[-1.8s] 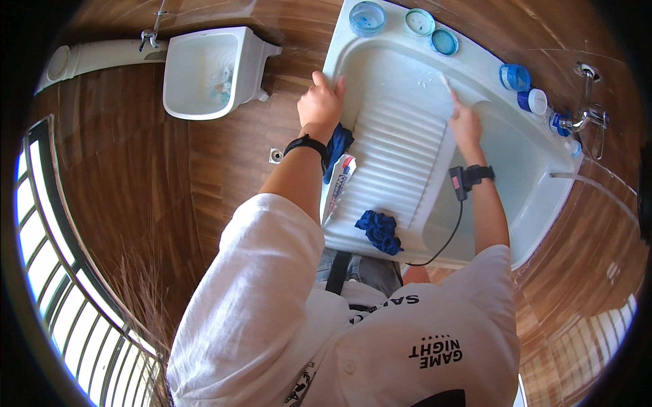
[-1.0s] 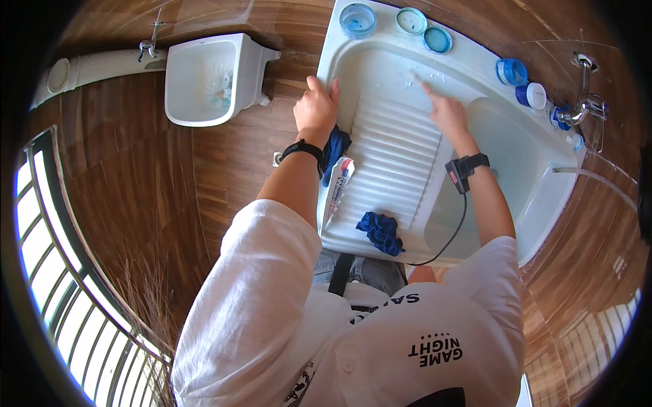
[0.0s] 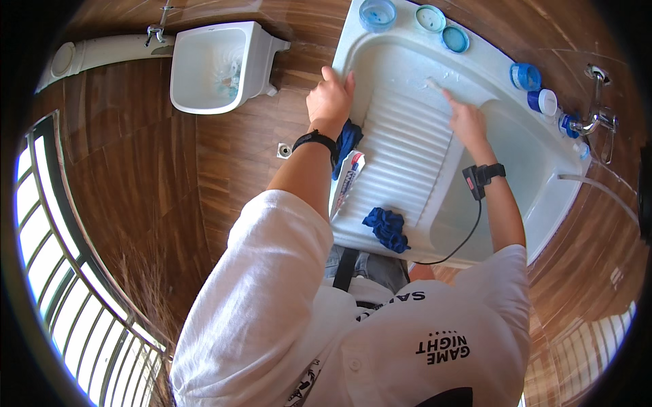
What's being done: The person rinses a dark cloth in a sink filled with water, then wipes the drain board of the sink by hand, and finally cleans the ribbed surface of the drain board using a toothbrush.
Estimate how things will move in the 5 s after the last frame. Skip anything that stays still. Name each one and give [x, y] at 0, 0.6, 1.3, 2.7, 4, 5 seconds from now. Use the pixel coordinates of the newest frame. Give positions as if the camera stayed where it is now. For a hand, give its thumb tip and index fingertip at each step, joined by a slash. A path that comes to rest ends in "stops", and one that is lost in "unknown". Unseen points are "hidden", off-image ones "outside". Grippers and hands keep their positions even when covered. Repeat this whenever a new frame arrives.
white toothbrush: [441, 91] [433, 83] [407, 78] [459, 114] [457, 114] [461, 89]
right hand: [458, 113]/[447, 90] [440, 110]/[429, 89] [416, 106]/[405, 84] [451, 134]/[454, 113] [467, 135]/[464, 113] [465, 114]/[461, 91]

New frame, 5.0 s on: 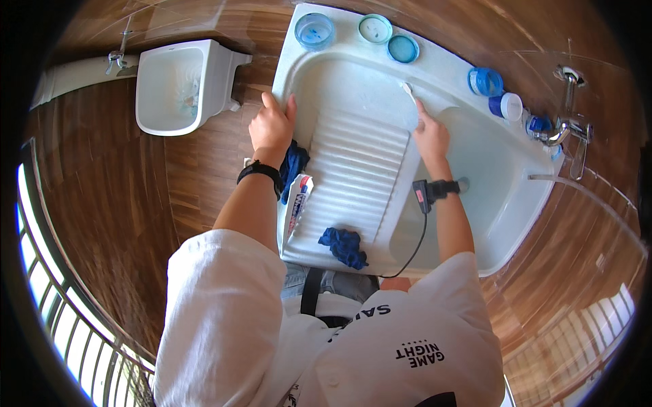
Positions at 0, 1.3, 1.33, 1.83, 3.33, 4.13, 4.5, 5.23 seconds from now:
white toothbrush: [414, 98] [425, 110] [434, 109] [426, 106] [449, 113] [441, 124] [438, 116] [385, 113]
right hand: [419, 123]/[414, 99] [425, 134]/[425, 114] [429, 134]/[430, 113] [413, 132]/[412, 110] [448, 138]/[451, 115] [437, 146]/[435, 129] [430, 143]/[423, 119] [407, 134]/[396, 111]

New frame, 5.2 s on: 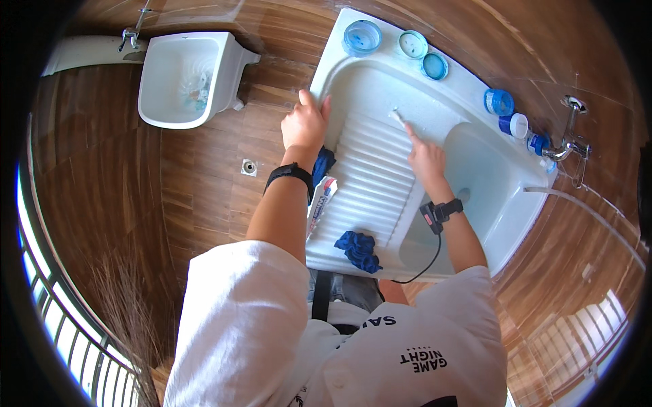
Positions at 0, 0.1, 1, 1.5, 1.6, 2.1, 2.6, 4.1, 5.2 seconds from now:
white toothbrush: [403, 123] [424, 113] [396, 121] [428, 128] [425, 136] [429, 134] [438, 146] [411, 137] [432, 142]
right hand: [423, 144]/[415, 122] [428, 137]/[422, 113] [412, 146]/[401, 122] [430, 155]/[427, 134] [434, 158]/[431, 136] [434, 159]/[433, 137] [443, 165]/[444, 147] [422, 161]/[416, 138] [440, 161]/[438, 141]

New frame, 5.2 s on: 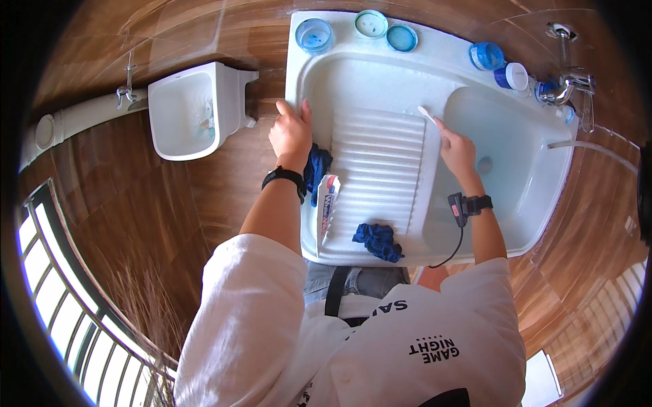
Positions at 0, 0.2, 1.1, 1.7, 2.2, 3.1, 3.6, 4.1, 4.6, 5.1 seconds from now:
white toothbrush: [432, 119] [421, 122] [411, 104] [390, 101] [358, 110] [337, 113] [339, 119] [342, 119] [332, 112] [340, 76]
right hand: [445, 137]/[437, 116] [438, 140]/[427, 121] [425, 131]/[415, 106] [407, 122]/[395, 99] [383, 123]/[364, 102] [369, 122]/[349, 103] [370, 128]/[347, 110] [371, 137]/[348, 118] [362, 122]/[338, 105] [370, 93]/[345, 75]

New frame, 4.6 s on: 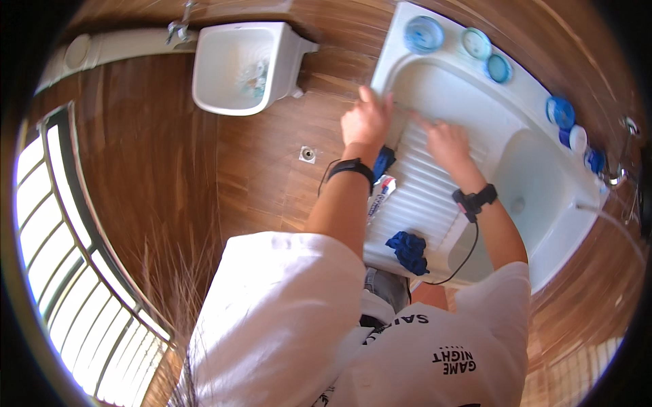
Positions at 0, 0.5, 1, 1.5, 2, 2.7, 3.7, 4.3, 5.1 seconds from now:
white toothbrush: [407, 111] [425, 78] [473, 94] [490, 101] [503, 112] [485, 101] [436, 74] [445, 75] [448, 77]
right hand: [433, 130]/[416, 106] [448, 105]/[431, 79] [484, 119]/[475, 91] [496, 112]/[497, 110] [507, 120]/[509, 118] [488, 111]/[492, 114] [451, 89]/[449, 85] [453, 87]/[456, 90] [458, 87]/[460, 90]

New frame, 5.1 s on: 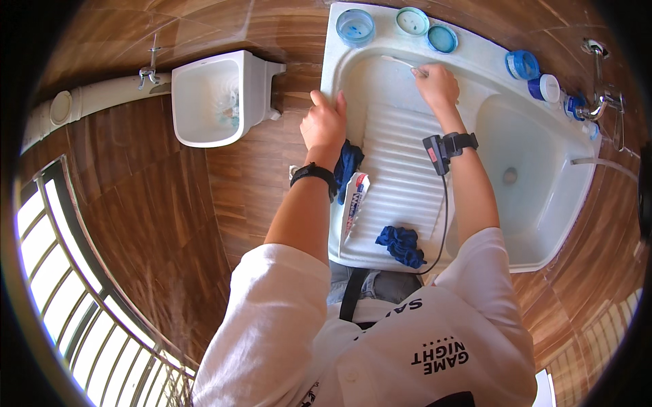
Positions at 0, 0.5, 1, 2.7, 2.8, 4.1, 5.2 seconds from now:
white toothbrush: [403, 63] [390, 64] [384, 63] [437, 85] [448, 87] [486, 98] [442, 99]
right hand: [415, 70]/[419, 73] [404, 76]/[408, 76] [400, 78]/[403, 76] [442, 103]/[439, 90] [450, 105]/[448, 92] [484, 126]/[479, 106] [470, 116]/[459, 94]

